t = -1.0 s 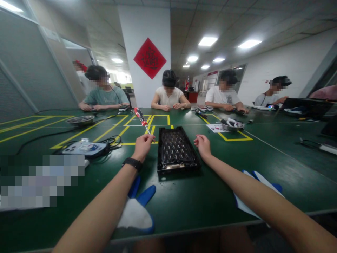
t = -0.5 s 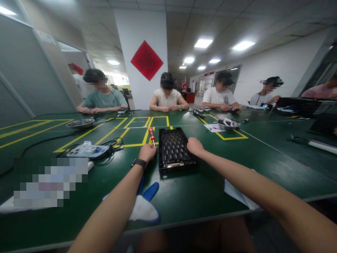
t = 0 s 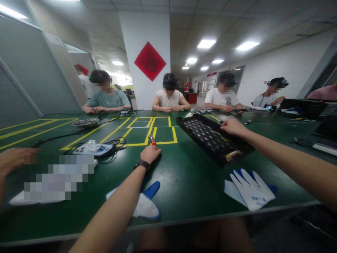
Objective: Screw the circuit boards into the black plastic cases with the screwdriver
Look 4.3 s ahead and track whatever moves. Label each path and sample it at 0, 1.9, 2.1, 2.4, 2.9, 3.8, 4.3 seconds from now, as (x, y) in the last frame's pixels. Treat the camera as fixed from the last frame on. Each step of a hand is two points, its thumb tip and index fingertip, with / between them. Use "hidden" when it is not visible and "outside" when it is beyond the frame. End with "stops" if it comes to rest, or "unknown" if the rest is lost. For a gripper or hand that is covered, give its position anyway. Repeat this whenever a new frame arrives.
black plastic case: (212, 138) (261, 152) stops
small tan circuit board: (233, 155) (295, 174) (297, 174) (293, 172) (292, 173) (290, 172) (295, 174)
right hand: (221, 128)/(223, 129) (275, 161)/(285, 165) (277, 172)/(285, 173) (268, 155)/(271, 154) (285, 168)/(286, 167) (285, 164)/(280, 159) (274, 155)/(277, 155)

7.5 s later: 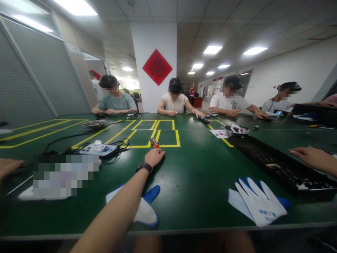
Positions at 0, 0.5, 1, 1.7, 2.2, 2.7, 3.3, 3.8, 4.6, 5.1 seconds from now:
red and black screwdriver: (155, 144) (154, 143) (153, 142) (163, 127) (201, 143) (202, 145) (202, 144) (207, 146) (204, 145) (198, 146)
black plastic case: (271, 162) (273, 161) (206, 157) (182, 156) stops
small tan circuit board: (274, 167) (279, 165) (196, 160) (175, 159) (175, 159) (175, 159) (178, 156) (175, 159) (175, 142) (177, 152)
left hand: (165, 151)/(162, 158) (162, 151)/(159, 155) (160, 148)/(158, 153) (166, 142)/(165, 148) (184, 152)/(179, 156) (171, 147)/(169, 152) (181, 155)/(182, 155) (176, 156)/(173, 154) (172, 147)/(172, 142) (177, 154)/(174, 148)
right hand: (283, 150)/(290, 155) (297, 148)/(303, 155) (217, 148)/(221, 153) (193, 145)/(194, 148) (203, 137)/(199, 143) (202, 140)/(199, 145) (205, 138)/(202, 142) (208, 140)/(203, 143) (203, 144)/(202, 148) (198, 149)/(200, 151)

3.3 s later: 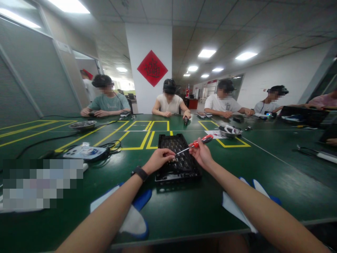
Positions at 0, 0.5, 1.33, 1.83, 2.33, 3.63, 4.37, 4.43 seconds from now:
red and black screwdriver: (196, 144) (201, 146) (198, 145) (192, 147) (192, 144) (182, 147) (191, 142) (190, 141)
black plastic case: (176, 158) (176, 158) (176, 158) (176, 158) (177, 159) (173, 147) stops
small tan circuit board: (172, 157) (168, 160) (168, 143) (171, 154) hidden (167, 149) stops
left hand: (175, 156)/(175, 156) (170, 158)/(167, 155) (165, 148)/(165, 143) (170, 155)/(168, 149) unknown
right hand: (199, 138)/(196, 142) (202, 140)/(197, 143) (197, 145)/(197, 149) (192, 150)/(195, 152) (192, 146)/(193, 152) (179, 152)/(179, 149) (190, 143)/(187, 140) (189, 143)/(186, 141)

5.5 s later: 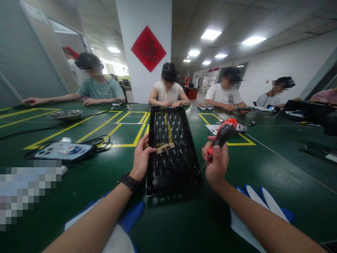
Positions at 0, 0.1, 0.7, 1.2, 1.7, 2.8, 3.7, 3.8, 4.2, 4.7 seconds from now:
red and black screwdriver: (216, 143) (218, 143) (211, 145) (198, 147) (210, 145) (206, 145) (214, 146) (212, 146) (214, 147) (207, 150)
small tan circuit board: (165, 148) (165, 148) (166, 147) (165, 147) (168, 154) (166, 155) (163, 159) (164, 158) (164, 159) (164, 155)
left hand: (155, 148)/(151, 133) (155, 148)/(151, 133) (155, 141)/(151, 133) (153, 140)/(152, 133) (152, 140)/(151, 133) (154, 143)/(149, 133) stops
right hand: (216, 145)/(210, 139) (218, 145)/(212, 139) (209, 147)/(205, 142) (193, 149)/(190, 143) (203, 145)/(201, 142) (202, 145)/(200, 144) (208, 146)/(206, 145) (205, 147)/(203, 146) (203, 148)/(202, 145) (197, 153)/(196, 148)

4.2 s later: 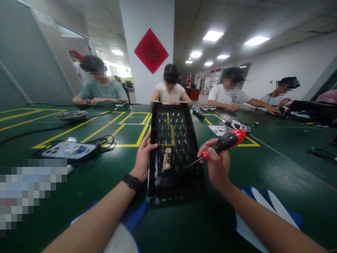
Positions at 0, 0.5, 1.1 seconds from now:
red and black screwdriver: (218, 147) (210, 151) (210, 149)
right hand: (207, 149)/(206, 146) (200, 153)/(200, 149) (201, 151)/(199, 148)

